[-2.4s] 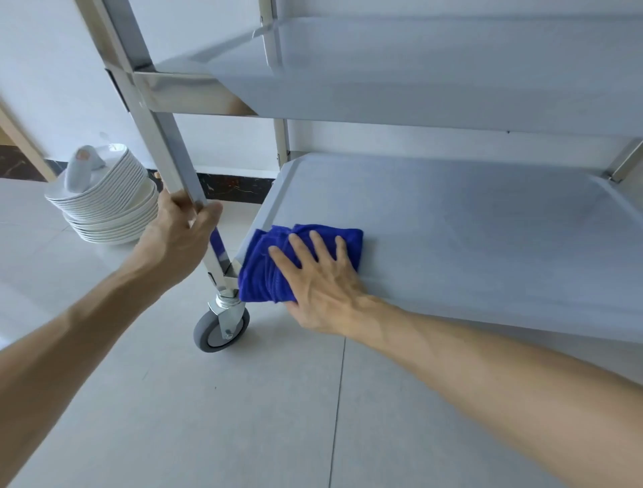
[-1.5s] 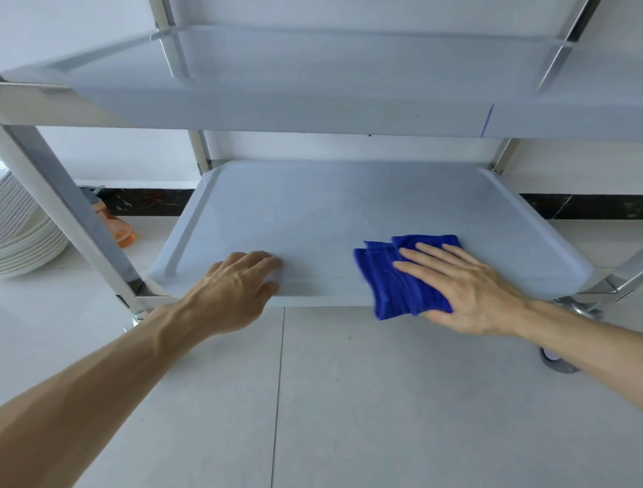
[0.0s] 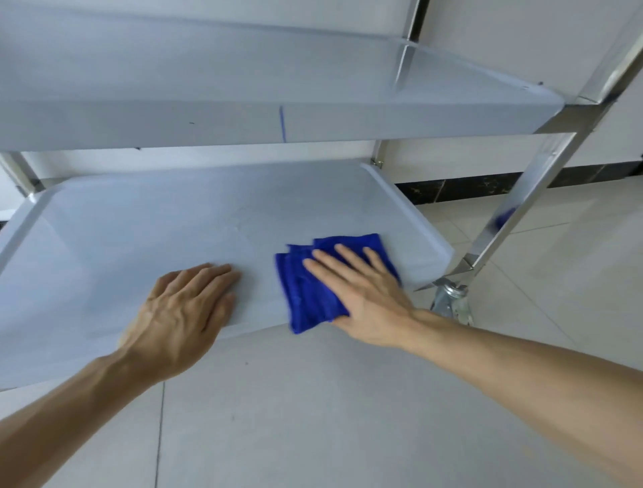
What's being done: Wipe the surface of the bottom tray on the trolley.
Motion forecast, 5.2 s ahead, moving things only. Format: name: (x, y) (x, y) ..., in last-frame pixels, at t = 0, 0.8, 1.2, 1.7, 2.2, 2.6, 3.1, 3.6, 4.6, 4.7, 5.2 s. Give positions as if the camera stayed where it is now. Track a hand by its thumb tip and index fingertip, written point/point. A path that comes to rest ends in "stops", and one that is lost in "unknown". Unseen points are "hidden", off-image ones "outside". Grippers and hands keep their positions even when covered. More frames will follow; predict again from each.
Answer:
blue cleaning cloth: (330, 279) (394, 260) (378, 218) (350, 232) (296, 220) (347, 176) (275, 217) (287, 178) (240, 248) (237, 280) (244, 220)
left hand: (229, 297)/(234, 281) (235, 270)/(225, 250) (240, 274)/(237, 256) (242, 274)/(237, 259) (241, 276)/(236, 261) (239, 276)/(234, 263) (240, 276)/(235, 261) (240, 279)/(234, 263) (153, 260)/(158, 248) stops
right hand: (330, 316)/(310, 256) (389, 289)/(376, 245) (354, 211)/(361, 196) (356, 236)/(341, 217) (291, 231)/(279, 208) (334, 177)/(342, 170) (277, 228)/(265, 208) (260, 185)/(271, 169) (216, 266)/(211, 233) (241, 296)/(222, 264) (212, 235)/(218, 210)

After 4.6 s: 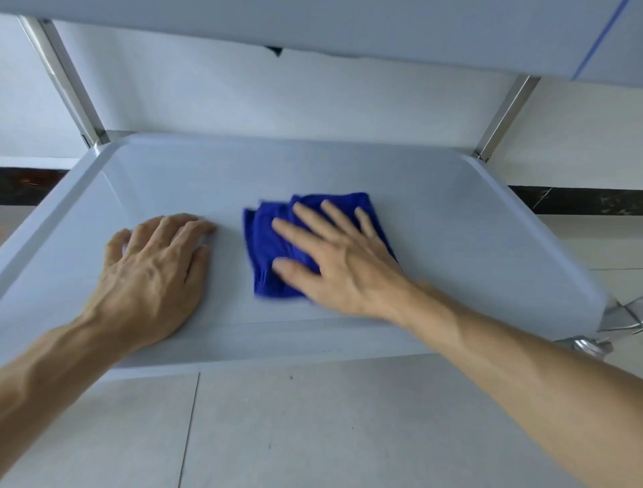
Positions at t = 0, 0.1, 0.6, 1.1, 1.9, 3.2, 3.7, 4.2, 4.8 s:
blue cleaning cloth: (309, 244) (306, 289) (314, 207) (354, 177) (335, 149) (250, 247) (88, 261) (87, 212) (84, 198)
left hand: (205, 244)/(212, 228) (205, 245)/(213, 228) (202, 247)/(212, 230) (201, 247)/(211, 228) (201, 249)/(212, 229) (307, 256)/(315, 221) (159, 264)/(178, 225) (158, 195)/(131, 176) (134, 196)/(121, 174)
right hand: (279, 264)/(276, 219) (311, 313)/(288, 263) (276, 221)/(285, 190) (340, 182)/(345, 162) (302, 154)/(316, 140) (367, 232)/(362, 214) (294, 218)/(305, 203) (285, 230)/(294, 210) (281, 230)/(292, 211)

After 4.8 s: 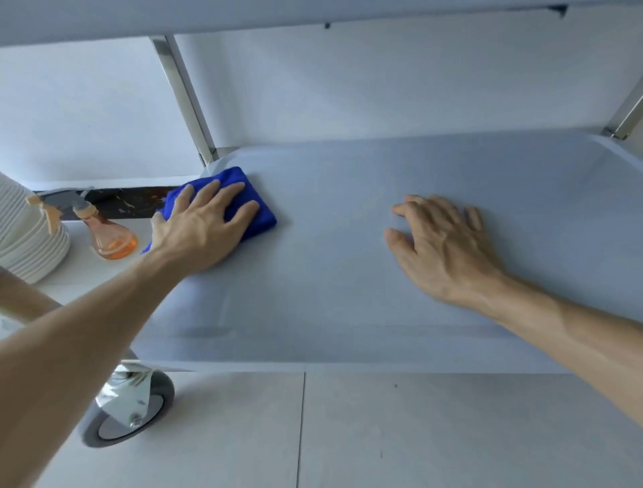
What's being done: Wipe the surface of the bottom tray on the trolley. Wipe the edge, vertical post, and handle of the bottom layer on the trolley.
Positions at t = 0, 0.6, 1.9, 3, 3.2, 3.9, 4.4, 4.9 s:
blue cleaning cloth: (213, 208) (256, 195) (266, 212) (310, 325) (402, 325) outside outside hidden
three-tier steel trolley: (382, 196) (382, 196) (382, 196) (382, 196) (382, 196) (382, 196) (382, 196) outside
left hand: (252, 204)/(238, 185) (293, 199)/(290, 177) (315, 218)/(301, 185) (239, 288)/(266, 259) (298, 305)/(309, 272) (417, 363)/(404, 318) unknown
right hand: (391, 232)/(396, 211) (393, 232)/(397, 211) (394, 231)/(397, 212) (312, 390)/(288, 289) (408, 392)/(382, 282) outside outside unknown

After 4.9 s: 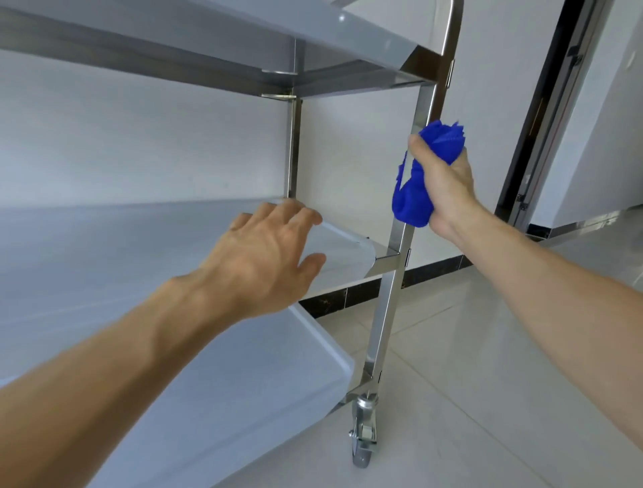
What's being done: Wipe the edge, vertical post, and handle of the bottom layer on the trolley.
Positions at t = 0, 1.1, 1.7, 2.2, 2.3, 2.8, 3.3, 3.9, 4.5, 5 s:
blue cleaning cloth: (427, 171) (456, 180) (613, 247) hidden hidden hidden hidden hidden hidden hidden
three-tier steel trolley: (191, 241) (170, 264) outside outside outside hidden hidden hidden hidden hidden
left hand: (325, 250)/(320, 211) (336, 354)/(318, 279) outside/(299, 432) unknown
right hand: (416, 133)/(422, 139) (424, 181)/(447, 174) (545, 265)/outside unknown

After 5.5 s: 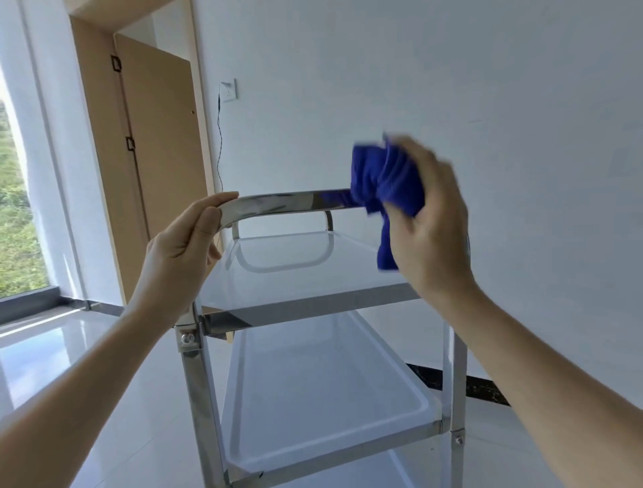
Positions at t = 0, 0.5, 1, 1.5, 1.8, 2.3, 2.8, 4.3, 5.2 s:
blue cleaning cloth: (387, 191) (278, 213) (434, 223) (414, 211) (439, 250) (439, 368) (440, 392) (253, 460) (257, 467)
three-tier steel trolley: (321, 367) (320, 361) (325, 357) (323, 352) (318, 361) (306, 366) (300, 383) (288, 397) (282, 407)
left hand: (213, 213)/(233, 195) (206, 213)/(228, 197) (216, 214)/(238, 197) (198, 218)/(209, 197) (204, 300)/(166, 255) (212, 392)/(198, 365) (209, 394)/(201, 381) (200, 400)/(190, 366) (198, 408)/(191, 374)
right hand: (397, 196)/(395, 138) (255, 231)/(267, 175) (419, 228)/(447, 196) (395, 217)/(418, 179) (417, 257)/(457, 220) (411, 373)/(441, 355) (415, 393)/(445, 373) outside/(225, 442) outside/(232, 453)

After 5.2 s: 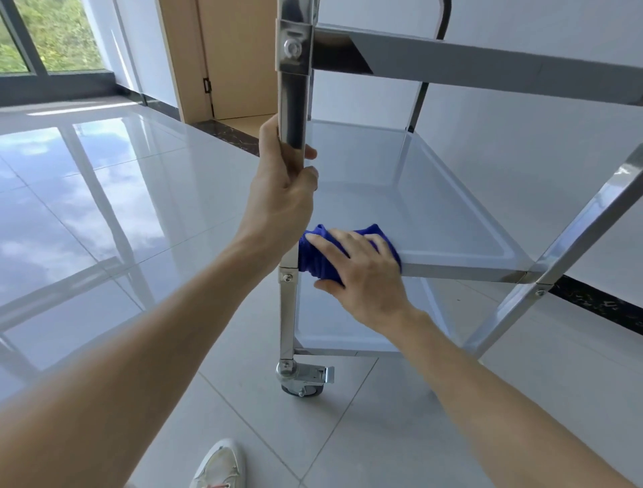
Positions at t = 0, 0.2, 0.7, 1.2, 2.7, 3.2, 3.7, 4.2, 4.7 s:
blue cleaning cloth: (340, 254) (333, 251) (407, 259) (437, 260) (317, 352) (302, 333) (305, 341) (389, 335) (321, 330)
three-tier steel trolley: (402, 196) (402, 195) (407, 196) (408, 192) (384, 239) (377, 246) (382, 247) (390, 260) (383, 253)
left hand: (305, 171)/(301, 130) (299, 172)/(296, 132) (315, 178)/(313, 127) (312, 176)/(309, 127) (323, 200)/(298, 158) (309, 262)/(304, 245) (296, 285)/(298, 243) (306, 285)/(307, 248) (292, 280)/(295, 236)
right hand: (319, 283)/(317, 235) (314, 278)/(309, 233) (390, 283)/(391, 242) (435, 286)/(430, 244) (324, 365)/(322, 343) (316, 370)/(295, 328) (309, 358)/(288, 322) (398, 364)/(384, 320) (335, 354)/(312, 318)

